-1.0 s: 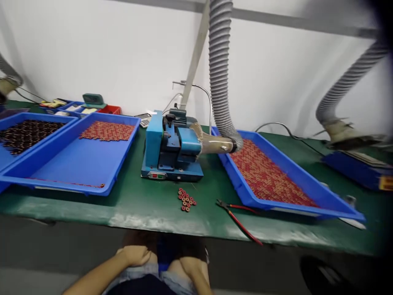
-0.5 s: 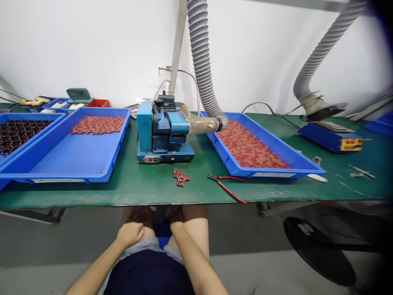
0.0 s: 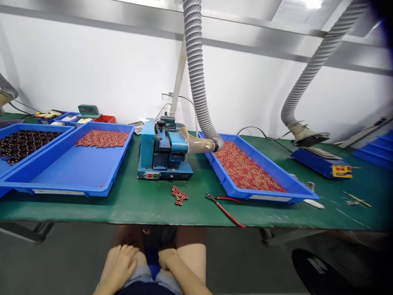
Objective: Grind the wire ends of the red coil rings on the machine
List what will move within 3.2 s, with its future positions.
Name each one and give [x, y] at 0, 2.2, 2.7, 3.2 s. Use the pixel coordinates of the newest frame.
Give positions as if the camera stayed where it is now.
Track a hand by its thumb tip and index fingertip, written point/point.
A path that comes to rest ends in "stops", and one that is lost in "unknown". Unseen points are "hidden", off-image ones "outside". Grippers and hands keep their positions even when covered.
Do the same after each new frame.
small red coil ring: hidden [174, 128] [177, 136] [176, 136]
left hand: [137, 258]/[141, 255] [176, 125]/[176, 128] [179, 131]/[176, 139] [177, 130]/[176, 139]

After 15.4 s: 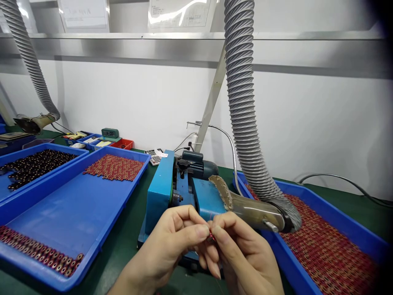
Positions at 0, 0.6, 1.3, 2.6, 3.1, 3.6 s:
small red coil ring: [211, 236] [210, 237] [209, 235] hidden [212, 245] [209, 248]
left hand: [213, 224]/[207, 236] [212, 224]/[204, 235] [209, 224]/[206, 233] [229, 264]/[212, 252] [223, 254]/[219, 248] [219, 252]/[211, 252]
right hand: [211, 220]/[211, 242] [210, 220]/[210, 243] [219, 222]/[211, 232] [225, 246]/[210, 241] [259, 244]/[229, 231] [243, 225]/[235, 241]

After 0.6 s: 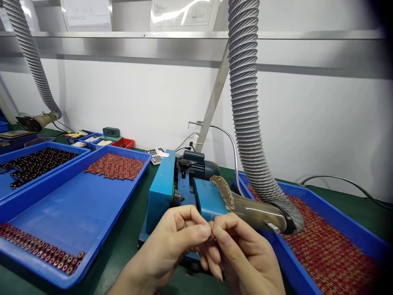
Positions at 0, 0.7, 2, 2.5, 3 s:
small red coil ring: [212, 238] [212, 236] hidden [214, 246] [211, 248]
left hand: [215, 225]/[207, 236] [212, 224]/[209, 234] [233, 266]/[215, 252] [226, 255]/[222, 248] [222, 253]/[214, 253]
right hand: [213, 221]/[213, 244] [222, 223]/[214, 232] [229, 247]/[213, 242] [264, 246]/[232, 232] [247, 226]/[239, 242]

